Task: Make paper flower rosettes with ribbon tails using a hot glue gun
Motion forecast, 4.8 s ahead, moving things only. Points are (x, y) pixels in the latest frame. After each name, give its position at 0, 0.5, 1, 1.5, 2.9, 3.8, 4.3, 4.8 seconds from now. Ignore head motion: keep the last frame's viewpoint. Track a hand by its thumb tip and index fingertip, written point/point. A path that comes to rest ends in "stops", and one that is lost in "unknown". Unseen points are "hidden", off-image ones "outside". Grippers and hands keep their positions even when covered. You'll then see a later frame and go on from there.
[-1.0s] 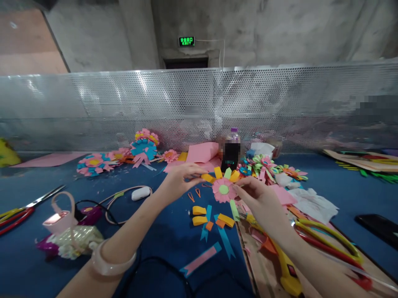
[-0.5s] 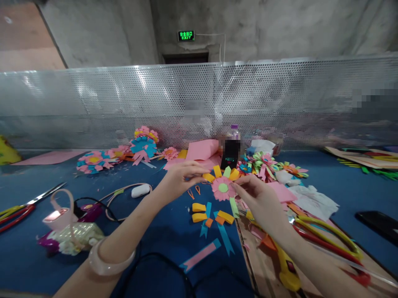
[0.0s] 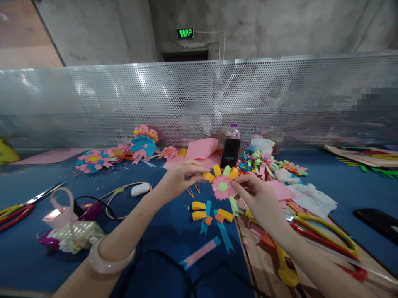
pink paper flower with yellow and green loops: (223, 186) (223, 187) (222, 188) (223, 187) (216, 188) (215, 189) (220, 198) (222, 196)
left hand: (204, 177)/(211, 171) (204, 177)/(211, 172) (205, 178)/(212, 172) (207, 181)/(212, 164) (209, 180)/(213, 174) (210, 184)/(212, 173) (216, 187)/(219, 178) (216, 186)/(212, 181)
right hand: (233, 182)/(235, 186) (232, 182)/(235, 186) (232, 183)/(236, 187) (234, 183)/(236, 187) (230, 223)/(221, 219) (223, 228)/(218, 228) (228, 194)/(226, 186) (229, 192)/(229, 184)

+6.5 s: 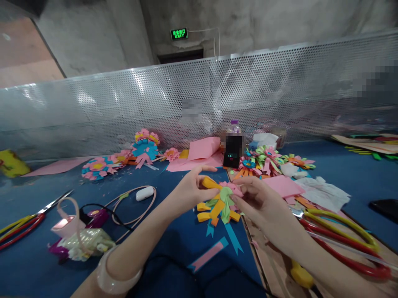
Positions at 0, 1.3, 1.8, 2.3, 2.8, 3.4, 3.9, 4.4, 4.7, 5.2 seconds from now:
pink paper flower with yellow and green loops: (225, 197) (224, 188) (225, 190) (242, 182) (249, 189) (246, 197) (248, 197) (250, 199) (262, 206) (262, 205)
left hand: (222, 191)/(218, 172) (221, 176)/(224, 175) (224, 184)/(223, 173) (224, 178)/(221, 174) (233, 188)/(227, 180) (241, 197)/(229, 187) (243, 198)/(232, 192) (247, 202)/(238, 198) (233, 206)/(233, 185) (233, 214)/(240, 187)
right hand: (233, 195)/(233, 186) (242, 208)/(227, 203) (226, 190)/(225, 182) (242, 186)/(242, 187) (245, 189)/(250, 199) (242, 196)/(241, 199) (243, 199)/(243, 204) (245, 200)/(244, 203) (253, 208)/(252, 208) (255, 207)/(253, 204)

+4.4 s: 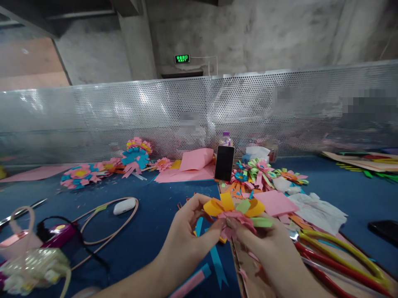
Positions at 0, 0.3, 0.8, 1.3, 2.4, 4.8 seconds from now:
pink paper flower with yellow and green loops: (234, 216) (245, 224) (246, 223) (245, 222) (246, 227) (239, 246)
left hand: (229, 219)/(220, 215) (212, 224)/(213, 198) (212, 235)/(218, 199) (214, 234)/(217, 195) (210, 237)/(227, 208) (230, 264)/(231, 246)
right hand: (228, 216)/(228, 220) (236, 227)/(235, 227) (238, 225)/(235, 222) (238, 224)/(236, 222) (242, 227)/(234, 222) (250, 242)/(241, 240)

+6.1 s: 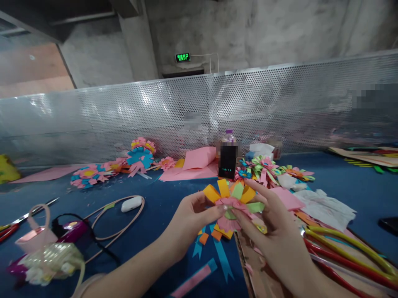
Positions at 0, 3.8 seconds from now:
pink paper flower with yellow and green loops: (232, 207) (211, 206)
left hand: (230, 207)/(233, 194) (216, 220)/(225, 208)

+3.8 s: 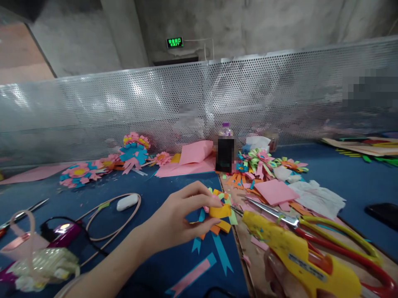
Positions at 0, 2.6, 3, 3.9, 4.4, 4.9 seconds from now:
pink paper flower with yellow and green loops: (218, 199) (218, 199) (218, 199) (212, 178) (207, 181) (217, 175)
yellow hot glue gun: hidden hidden (270, 241) (275, 261) stops
yellow paper loop: (220, 212) (202, 184) (196, 182) (190, 171) (216, 192) (209, 186)
left hand: (214, 219)/(224, 206) (196, 188)/(200, 182) (192, 186)/(196, 179) (188, 176)/(187, 167) (210, 194)/(211, 187) (202, 188)/(203, 180)

